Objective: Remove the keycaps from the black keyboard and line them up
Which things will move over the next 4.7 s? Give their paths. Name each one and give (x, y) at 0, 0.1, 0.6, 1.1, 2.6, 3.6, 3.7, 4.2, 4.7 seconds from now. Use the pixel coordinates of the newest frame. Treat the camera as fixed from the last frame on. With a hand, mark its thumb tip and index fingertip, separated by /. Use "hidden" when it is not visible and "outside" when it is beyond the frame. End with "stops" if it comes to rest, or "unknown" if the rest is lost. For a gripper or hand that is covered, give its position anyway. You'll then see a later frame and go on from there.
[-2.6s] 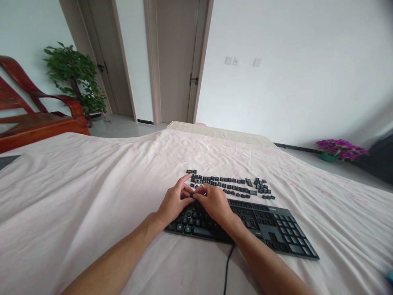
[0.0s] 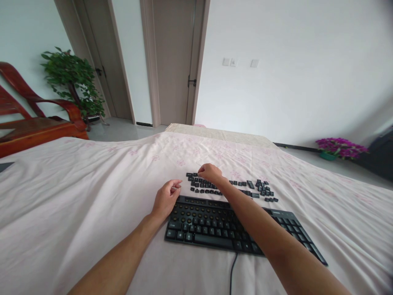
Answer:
left hand: (179, 189)/(181, 182) (179, 189)/(181, 182) (179, 189)/(182, 183) (180, 189)/(182, 183) (182, 182)/(183, 172) (194, 213)/(197, 209) (195, 214)/(196, 210) (199, 217)/(198, 213) (196, 217)/(197, 214)
right hand: (200, 175)/(200, 174) (200, 176)/(200, 174) (202, 176)/(200, 173) (200, 176)/(200, 172) (295, 207)/(298, 218) (198, 202)/(199, 209) (195, 203)/(196, 210) (194, 207)/(194, 216) (191, 207)/(192, 216)

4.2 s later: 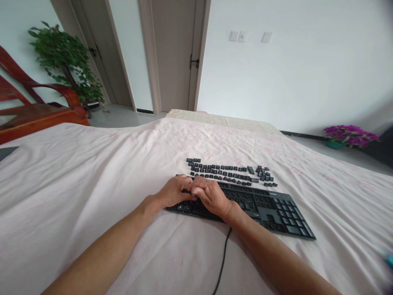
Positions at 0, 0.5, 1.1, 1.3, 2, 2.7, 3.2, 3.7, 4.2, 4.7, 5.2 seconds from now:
wire keycap puller: hidden hidden (201, 195) (227, 185) (201, 181) (203, 188) (215, 164) hidden hidden hidden (220, 167)
black keycap: hidden hidden hidden hidden (194, 179) (196, 179) (207, 164) (204, 159) stops
left hand: (198, 198)/(198, 195) (196, 198)/(196, 196) (198, 199)/(198, 196) (196, 195)/(198, 188) (192, 182)/(191, 165) (191, 181)/(193, 165) (186, 174)/(185, 160) (182, 172)/(182, 161) (182, 172)/(182, 162) (182, 172)/(183, 162) (190, 177)/(195, 176)
right hand: (192, 189)/(193, 197) (190, 189)/(191, 197) (205, 185)/(202, 194) (212, 184)/(205, 192) (198, 182)/(198, 183) (203, 181)/(198, 180) (210, 164)/(210, 165) (206, 159)/(208, 159) (206, 159)/(207, 160) (208, 150)/(208, 157) (209, 167)/(207, 175)

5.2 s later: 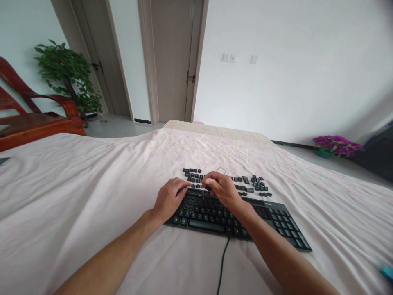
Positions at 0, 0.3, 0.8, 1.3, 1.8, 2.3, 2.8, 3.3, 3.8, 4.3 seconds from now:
wire keycap puller: (215, 177) (209, 198) (210, 198) (212, 198) (214, 197) (197, 193) hidden hidden hidden (216, 172)
black keycap: hidden hidden hidden hidden hidden (192, 191) (207, 170) (205, 170) stops
left hand: (186, 188)/(191, 187) (192, 198)/(199, 199) (195, 211)/(193, 208) (201, 209)/(196, 211) (196, 200)/(196, 200) (194, 197)/(191, 187) (189, 186)/(190, 180) (188, 187)/(190, 181) (188, 189)/(191, 183) (193, 194)/(196, 192)
right hand: (205, 178)/(203, 185) (204, 188)/(201, 200) (194, 199)/(194, 208) (202, 202)/(199, 211) (213, 194)/(204, 198) (196, 196)/(195, 194) (210, 172)/(210, 171) (208, 170)/(208, 169) (207, 171)/(207, 170) (214, 160)/(209, 171)

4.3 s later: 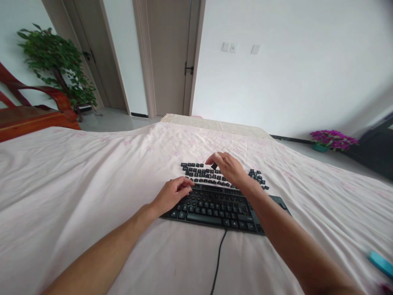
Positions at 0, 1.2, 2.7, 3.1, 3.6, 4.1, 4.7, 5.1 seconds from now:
wire keycap puller: (214, 166) hidden (204, 177) hidden hidden hidden hidden hidden
black keycap: hidden hidden (196, 182) (208, 164) (206, 166) (206, 166) hidden hidden
left hand: (190, 189)/(194, 186) (202, 203)/(199, 205) (194, 190)/(193, 181) (172, 173)/(172, 169) stops
right hand: (212, 154)/(207, 165) (196, 196)/(197, 206) (203, 182)/(201, 182) (211, 163)/(210, 162) (210, 167)/(209, 165) (204, 161)/(205, 162) (204, 165)/(204, 165) (201, 164)/(201, 164)

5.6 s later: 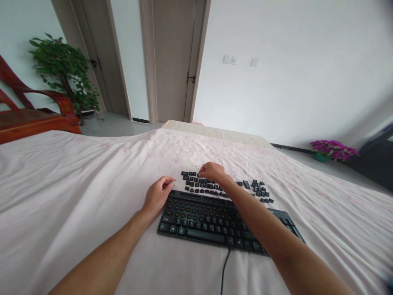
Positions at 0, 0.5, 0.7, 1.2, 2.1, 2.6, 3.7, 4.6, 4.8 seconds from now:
left hand: (173, 184)/(174, 181) (173, 185)/(175, 182) (173, 185)/(175, 182) (173, 185)/(175, 182) (173, 185)/(175, 182) (173, 185)/(175, 183) (202, 219)/(207, 216) (211, 219)/(205, 222) (213, 220)/(207, 221)
right hand: (201, 175)/(202, 174) (197, 174)/(197, 173) (197, 175)/(197, 173) (201, 174)/(200, 172) (204, 176)/(204, 174) (205, 174)/(204, 173) (217, 210)/(213, 217) (215, 214)/(211, 225) (220, 217)/(214, 225)

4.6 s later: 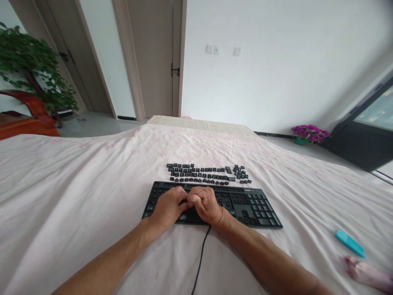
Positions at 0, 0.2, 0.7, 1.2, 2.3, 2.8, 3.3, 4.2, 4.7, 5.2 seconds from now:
wire keycap puller: hidden hidden (189, 185) hidden hidden (213, 171) (202, 195) hidden hidden (195, 190)
black keycap: hidden hidden (184, 186) (194, 172) (197, 165) stops
left hand: (192, 202)/(187, 205) (194, 202)/(189, 204) (185, 194)/(183, 184) (182, 194)/(182, 181) (181, 194)/(184, 185) (183, 198)/(187, 188) (189, 206)/(192, 199) (198, 205)/(194, 206) (197, 204)/(193, 204) (191, 197)/(191, 192)
right hand: (191, 196)/(190, 207) (195, 197)/(193, 206) (191, 185)/(185, 184) (197, 173)/(196, 174) (199, 163)/(199, 163) (202, 167)/(201, 177) (194, 193)/(196, 198) (196, 198)/(195, 204) (203, 200)/(200, 207) (196, 189)/(192, 189)

